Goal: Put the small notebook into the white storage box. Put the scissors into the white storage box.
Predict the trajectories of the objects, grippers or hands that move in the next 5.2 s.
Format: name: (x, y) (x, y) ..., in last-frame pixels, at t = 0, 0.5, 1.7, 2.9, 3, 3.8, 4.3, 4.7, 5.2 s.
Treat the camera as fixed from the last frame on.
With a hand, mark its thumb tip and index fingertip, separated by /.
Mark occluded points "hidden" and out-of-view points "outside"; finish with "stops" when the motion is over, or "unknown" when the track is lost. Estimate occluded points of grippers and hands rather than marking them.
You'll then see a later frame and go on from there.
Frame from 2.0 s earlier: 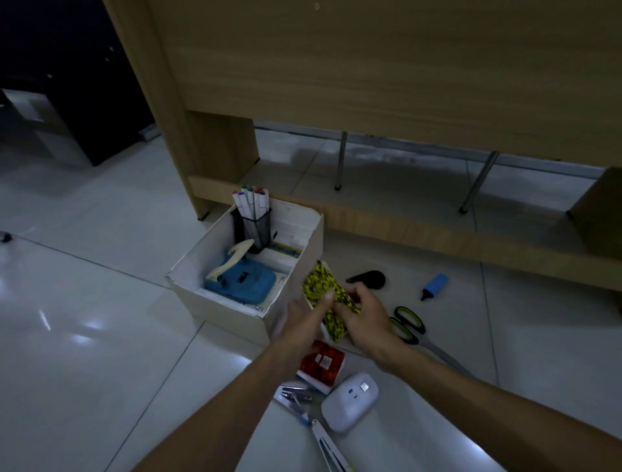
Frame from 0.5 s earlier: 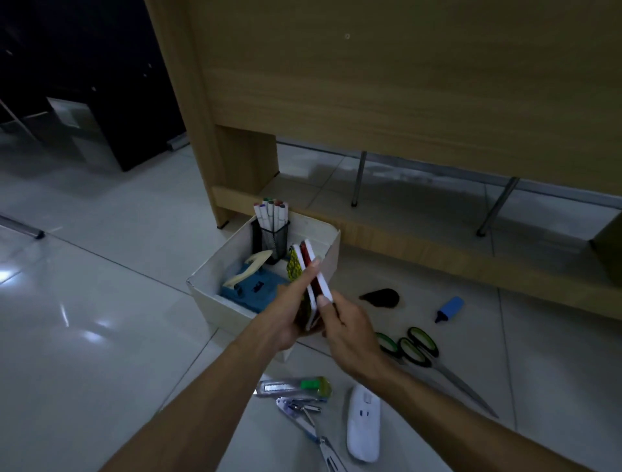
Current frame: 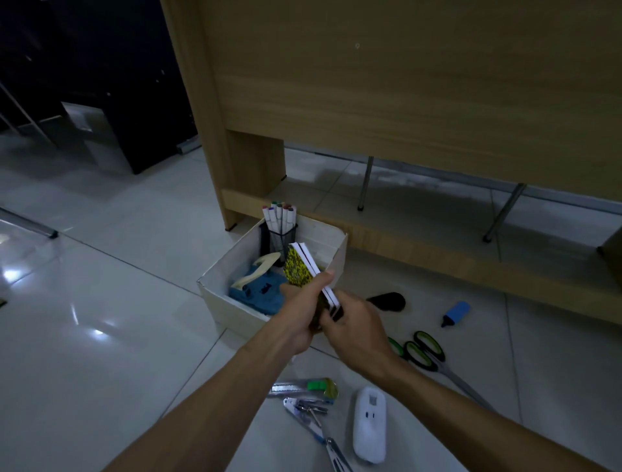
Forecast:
yellow and black patterned small notebook: (302, 273) (302, 254) (282, 238) (283, 267) (283, 267) (285, 268) (281, 266) stops
red small notebook: (315, 271) (312, 249) (287, 231) (286, 259) (286, 257) (287, 259) (283, 256) stops
left hand: (337, 270)/(312, 280) (342, 257)/(335, 273) (272, 222)/(281, 217) (258, 255)/(265, 254) (256, 254)/(268, 247) (256, 258)/(274, 248) (260, 251)/(271, 240) (305, 262)/(311, 261) (338, 345)/(346, 340)
right hand: (322, 309)/(322, 313) (325, 283)/(317, 275) (310, 270)/(310, 259) (314, 268)/(310, 259) (314, 268)/(310, 260) (314, 269)/(309, 261) (314, 267)/(310, 272) (322, 282)/(316, 264) (398, 357)/(401, 354)

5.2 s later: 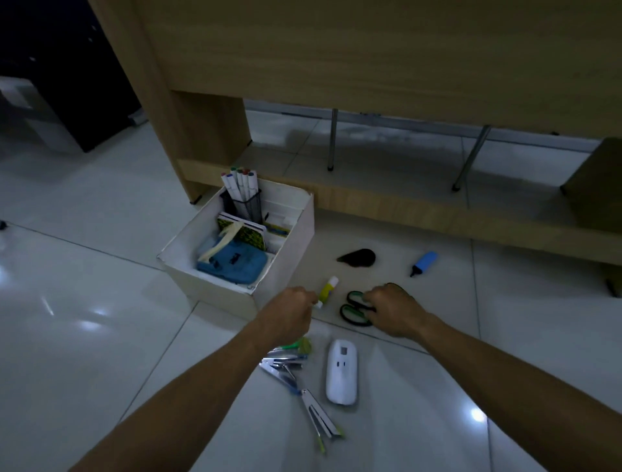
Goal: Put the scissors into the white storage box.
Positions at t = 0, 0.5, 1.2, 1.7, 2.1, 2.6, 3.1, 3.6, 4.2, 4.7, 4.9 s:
scissors with black and yellow-green handles: (403, 305) (412, 316) (368, 257) (330, 275) (318, 284) (316, 265) (343, 259) (273, 240) (239, 260) (271, 261) (265, 276)
scissors with black and green handles: (365, 313) (365, 313) (365, 313) (365, 313) (374, 320) (374, 288) (349, 262) (282, 242) (245, 266) (275, 268) (267, 282)
left hand: (306, 304)/(314, 299) (314, 320)/(319, 312) (341, 329)/(325, 263) (316, 302)/(316, 291) (319, 304)/(312, 303) (324, 267)/(318, 282) (345, 275)/(322, 277) (290, 247)/(287, 246) (255, 241)/(250, 260) (279, 263)/(280, 272) (283, 255)/(282, 275)
right hand: (367, 309)/(371, 306) (438, 343)/(441, 336) (399, 263)/(398, 269) (380, 291)/(388, 313) (394, 348)/(410, 354) (404, 280)/(408, 288) (370, 240)/(370, 249) (323, 231)/(321, 237) (266, 263)/(277, 275) (269, 265)/(274, 276) (269, 264)/(270, 274)

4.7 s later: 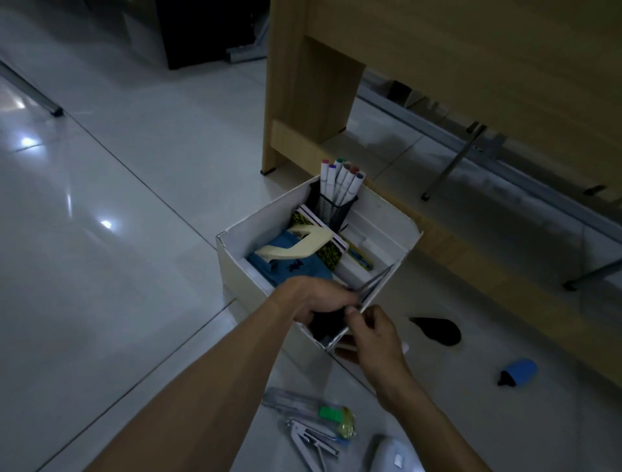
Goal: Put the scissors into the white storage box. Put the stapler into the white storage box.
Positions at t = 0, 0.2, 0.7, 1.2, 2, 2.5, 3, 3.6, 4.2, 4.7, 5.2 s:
scissors with black and yellow-green handles: (352, 303) (337, 319) (335, 321) (336, 320) hidden hidden hidden (341, 324) stops
scissors with black and green handles: (347, 308) (331, 322) (330, 324) (331, 324) hidden hidden hidden (337, 325) stops
metal stapler with green tips: outside outside outside outside outside outside (421, 353) (313, 291) (284, 277) (257, 274) (265, 287)
left hand: (358, 308)/(354, 320) (369, 301)/(358, 326) (345, 299)/(345, 317) (351, 292)/(345, 298) (369, 319)/(349, 327) (363, 301)/(364, 293) (444, 375)/(430, 383) (300, 287)/(312, 274) (275, 286)/(286, 261) (246, 247)/(247, 214) (238, 248)/(244, 216)
right hand: (348, 308)/(348, 323) (349, 307)/(344, 318) (347, 307)/(348, 326) (349, 306)/(342, 324) (377, 456)/(395, 433) outside (436, 335)/(426, 352) (334, 296)/(337, 295) (293, 294)/(309, 302) (262, 292)/(277, 295) (303, 283)/(301, 280)

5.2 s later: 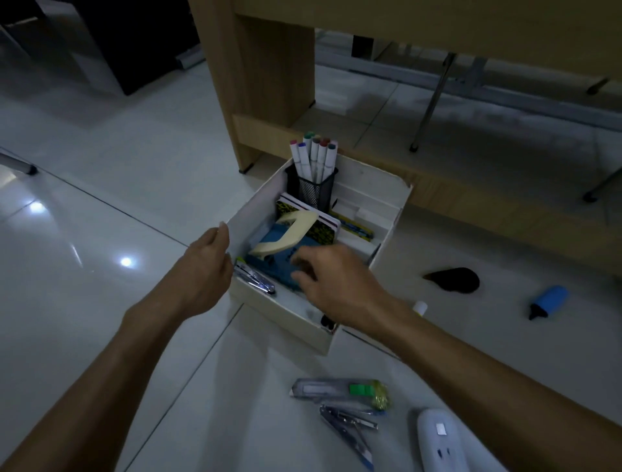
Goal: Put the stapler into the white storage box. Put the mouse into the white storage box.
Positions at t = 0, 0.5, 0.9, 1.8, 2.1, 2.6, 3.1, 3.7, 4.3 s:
metal stapler with blue tips: (348, 430) (348, 430) (369, 430) (298, 262) (289, 250) (295, 304) (292, 298) stops
left hand: (226, 254)/(223, 220) (246, 263)/(238, 268) (252, 270)/(237, 281) (319, 287)/(304, 253) (293, 254)/(281, 233) (241, 265)/(244, 256) (243, 264)/(247, 259) (287, 259)/(296, 251) (390, 314)/(380, 290)
right hand: (296, 271)/(296, 268) (351, 460)/(360, 419) (374, 461)/(377, 427) (305, 276)/(317, 240) (296, 277)/(306, 272) (311, 301)/(315, 293) (323, 305)/(314, 304) (332, 267)/(322, 264) (423, 468)/(438, 390)

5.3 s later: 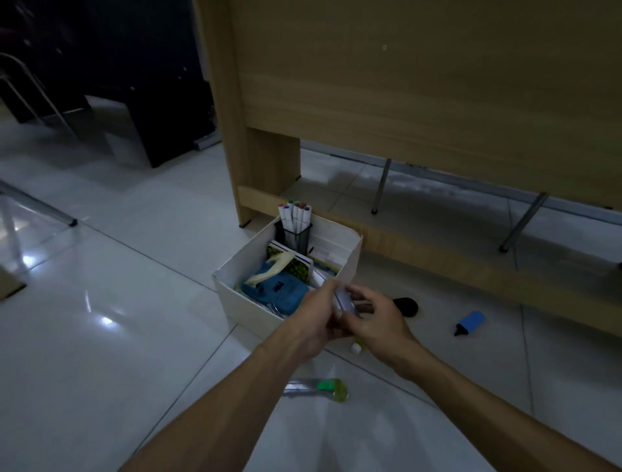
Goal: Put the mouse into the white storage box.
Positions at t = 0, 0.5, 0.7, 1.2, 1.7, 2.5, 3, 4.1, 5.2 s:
white computer mouse: (333, 294) (316, 276) (319, 285) (333, 281) (342, 269) (321, 278) (328, 280) (320, 294) hidden
left hand: (342, 282)/(352, 292) (323, 284)/(323, 284) (324, 289)/(323, 290) (328, 285)/(330, 286) (262, 272)/(258, 264) (259, 277)/(264, 282) stops
right hand: (334, 311)/(340, 284) (311, 299)/(325, 269) (314, 299)/(328, 273) (330, 288)/(337, 279) (343, 262)/(346, 256) (312, 271)/(318, 267) (324, 266)/(331, 269) (302, 291)/(324, 266) (314, 294)/(324, 283)

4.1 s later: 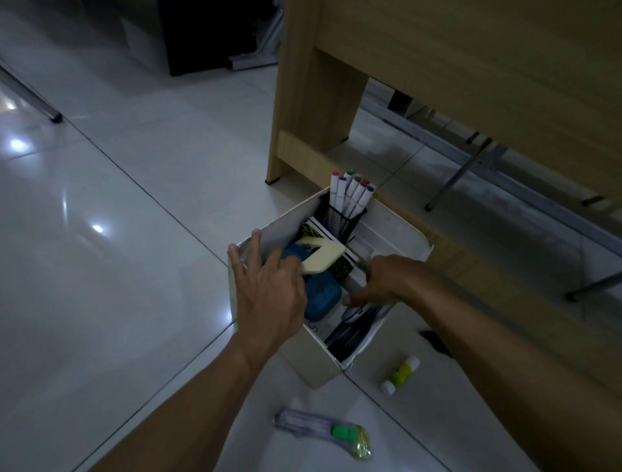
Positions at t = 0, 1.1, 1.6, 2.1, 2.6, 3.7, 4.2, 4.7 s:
scissors with black and green handles: (354, 324) (354, 324) (354, 324) (354, 324) (354, 324) (339, 332) (351, 342) (349, 338)
white computer mouse: (357, 304) hidden (361, 282) (363, 281) (363, 279) (376, 275) (376, 275) (364, 286)
left hand: (292, 273)/(293, 278) (291, 274)/(292, 280) (293, 271)/(293, 277) (292, 271)/(294, 279) (292, 272)/(294, 279) (295, 274)/(291, 282) (343, 299)/(341, 291) (342, 332)/(336, 313)
right hand: (342, 301)/(371, 271) (355, 309)/(368, 293) (360, 280)/(371, 270) (374, 290)/(380, 273) (368, 292)/(378, 267) (333, 325)/(319, 297) (349, 306)/(345, 297) (367, 289)/(369, 271)

